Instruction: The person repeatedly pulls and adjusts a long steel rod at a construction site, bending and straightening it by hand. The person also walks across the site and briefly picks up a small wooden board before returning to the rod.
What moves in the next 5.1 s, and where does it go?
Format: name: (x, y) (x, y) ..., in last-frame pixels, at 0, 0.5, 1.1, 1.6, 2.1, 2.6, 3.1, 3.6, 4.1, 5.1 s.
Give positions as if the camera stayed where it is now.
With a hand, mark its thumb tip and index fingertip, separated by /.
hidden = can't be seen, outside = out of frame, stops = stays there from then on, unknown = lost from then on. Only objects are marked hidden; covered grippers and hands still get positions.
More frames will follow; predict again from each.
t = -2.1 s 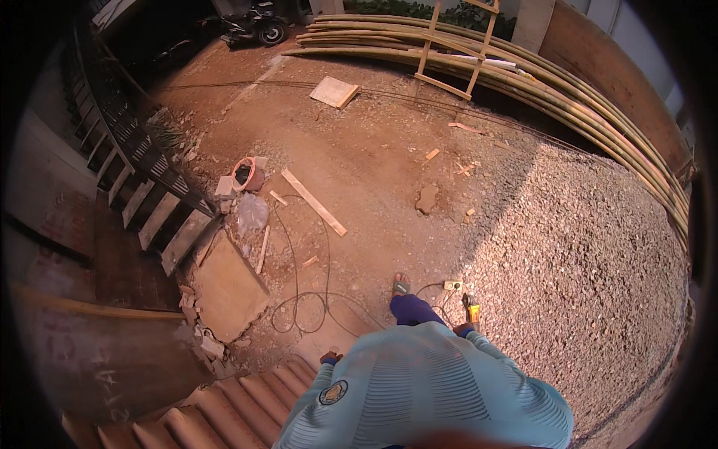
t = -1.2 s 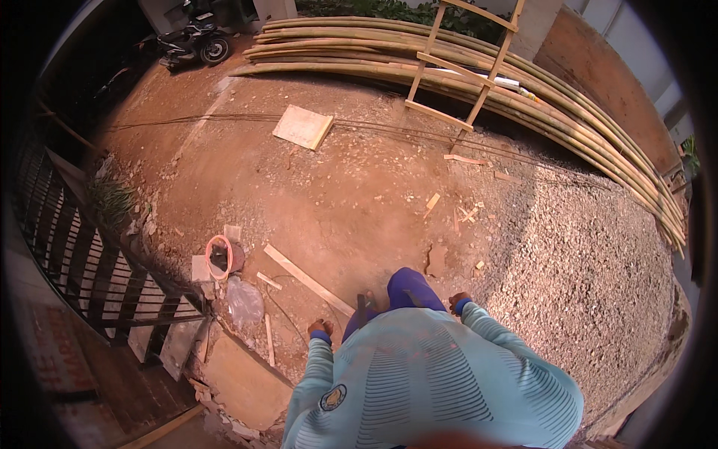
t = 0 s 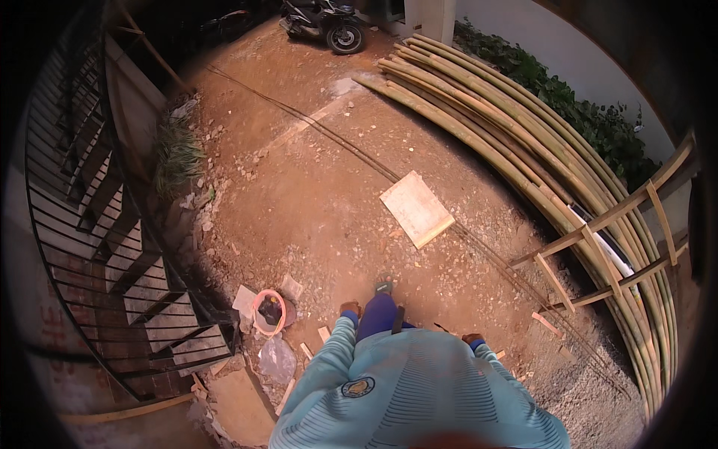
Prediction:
small wooden board with batten: (416, 209) (416, 209) (416, 209) (416, 209) (416, 214) (433, 214) (511, 175) (541, 151) (540, 145) (540, 145)
left hand: (354, 299)/(358, 302) (359, 265)/(363, 268) (371, 248)/(359, 251) (355, 254)/(339, 254) (352, 250)/(338, 253) (367, 243)/(349, 243) (445, 193)/(436, 184) (446, 166)/(440, 169) (450, 157)/(442, 158) (484, 145)/(488, 144)
right hand: (459, 338)/(460, 340) (460, 307)/(459, 309) (461, 264)/(462, 271) (424, 253)/(430, 268) (424, 240)/(432, 252) (445, 242)/(456, 254) (526, 204)/(537, 217) (564, 170)/(573, 176) (509, 167)/(510, 171) (442, 204)/(435, 210)

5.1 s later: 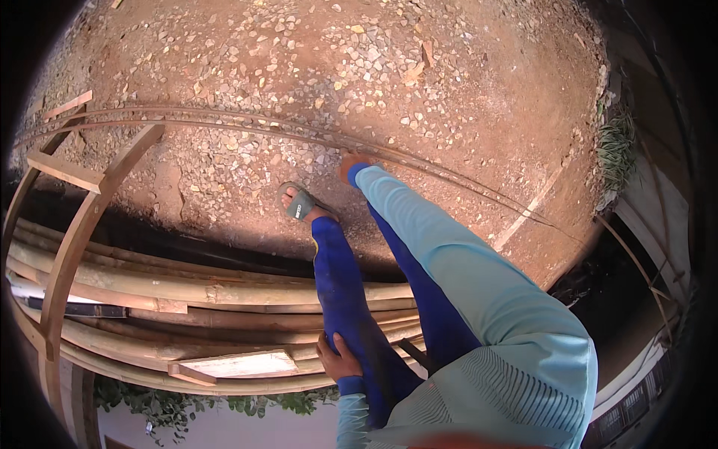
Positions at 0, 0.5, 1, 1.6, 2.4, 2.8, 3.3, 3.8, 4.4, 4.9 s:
long steel rebar rod: (331, 141) (340, 158) (309, 171) (287, 299) hidden hidden hidden hidden hidden hidden
left hand: (336, 335)/(323, 333) (318, 340)/(307, 336) (327, 309)/(310, 303) (80, 302)/(131, 192) unknown
right hand: (341, 169)/(346, 153) (337, 168)/(340, 157) (388, 185)/(392, 176) (469, 256)/(470, 241) unknown

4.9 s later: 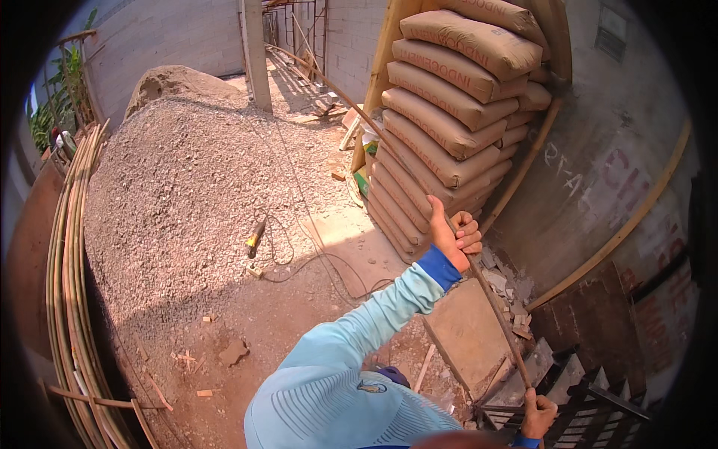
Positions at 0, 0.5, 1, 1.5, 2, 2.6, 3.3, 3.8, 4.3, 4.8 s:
long steel rebar rod: (473, 267) (484, 156) (446, 49) (399, 9) (393, 88) (388, 159) (361, 139) (358, 119) (346, 94) (349, 108)
left hand: (426, 194)/(464, 221) (427, 95)/(464, 114) (392, 15)/(421, 22) outside (424, 198)/(448, 206) (359, 92)/(364, 101) (356, 171)/(375, 188) (377, 164)/(385, 181) (329, 66)/(342, 68) (379, 179)/(396, 193)
right hand: (531, 388)/(528, 411) (561, 290)/(562, 320) (546, 157)/(552, 191) (462, 49)/(472, 72) (397, 96)/(404, 121) (422, 226)/(448, 217) (382, 194)/(381, 212) (365, 114)/(363, 122) (389, 209)/(389, 227) (355, 121)/(352, 133)

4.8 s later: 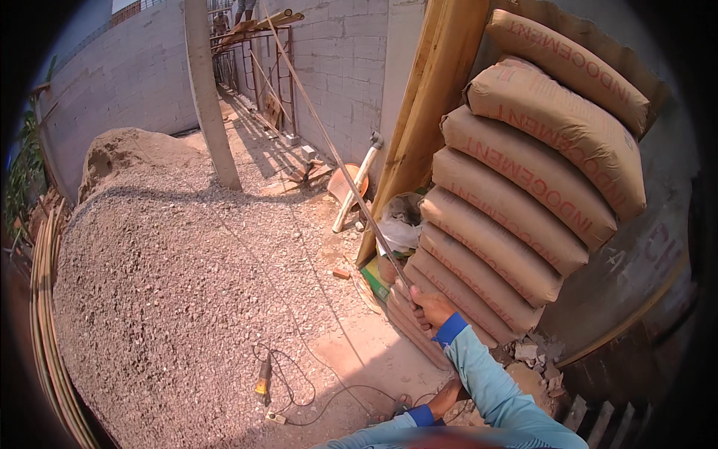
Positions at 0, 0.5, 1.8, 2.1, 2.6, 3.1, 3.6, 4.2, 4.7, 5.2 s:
long steel rebar rod: (387, 249) (417, 257) (403, 178) (409, 210) (419, 241) (419, 229) (427, 165) (413, 198) (423, 205) (401, 204)
left hand: (458, 376)/(470, 373) (453, 292)/(462, 312) (474, 288)/(482, 292) (460, 288)/(469, 308) (460, 273)/(469, 293) (457, 257)/(467, 276) (411, 158)/(434, 160) (461, 273)/(471, 296) (449, 229)/(465, 249) (417, 233)/(437, 237)
right hand: (411, 289)/(409, 312) (492, 383)/(483, 395) (429, 216)/(433, 232) (476, 262)/(469, 257) (490, 385)/(491, 385) (487, 379)/(491, 381) (475, 251)/(479, 273) (459, 230)/(453, 226) (499, 362)/(505, 365) (459, 322)/(465, 334)

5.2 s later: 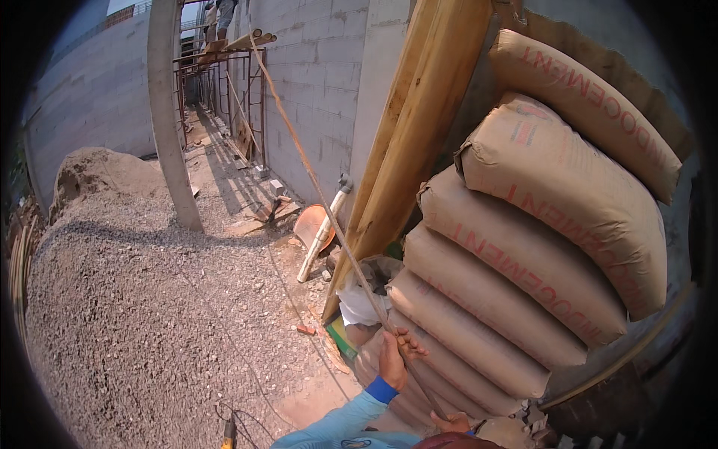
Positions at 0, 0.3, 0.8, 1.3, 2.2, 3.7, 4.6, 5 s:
long steel rebar rod: (365, 286) (372, 265) (407, 248) (503, 192) (546, 373) (530, 265) (462, 265) (458, 256)
left hand: (381, 333)/(407, 333) (419, 393)/(439, 387) (486, 388)/(492, 387) (530, 190)/(542, 218) (484, 202)/(486, 227) (502, 194)/(534, 205) (520, 401)/(522, 417) (495, 336)/(512, 354)
right hand: (429, 416)/(436, 423) (427, 384)/(427, 389) (457, 325)/(451, 325) (587, 414)/(582, 424) (535, 443)/(565, 421) (582, 438)/outside outside outside

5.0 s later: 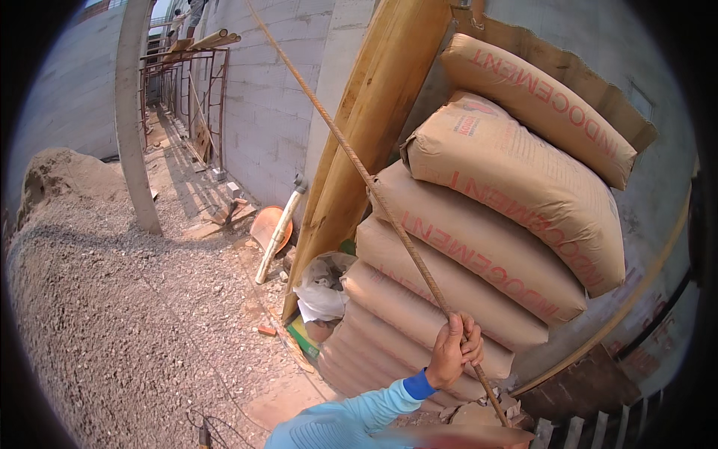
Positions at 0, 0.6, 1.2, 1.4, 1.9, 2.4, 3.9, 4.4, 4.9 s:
long steel rebar rod: (409, 247) (406, 240) (424, 237) (419, 238) (406, 241) (392, 241) (394, 233) (376, 227) (379, 229)
left hand: (449, 315)/(470, 332) (454, 344)/(473, 360) (470, 330)/(487, 347) (469, 324)/(485, 344) (477, 335)/(480, 359) (468, 341)/(469, 364) (427, 316)/(460, 327) (432, 344)/(452, 364) (436, 346)/(455, 367)
right hand: (498, 439)/(502, 439) (486, 437)/(488, 434) (497, 427)/(505, 420) (495, 425)/(501, 419) (489, 430)/(489, 431) (480, 432)/(481, 433) (470, 410)/(482, 404) (461, 403)/(470, 419) outside

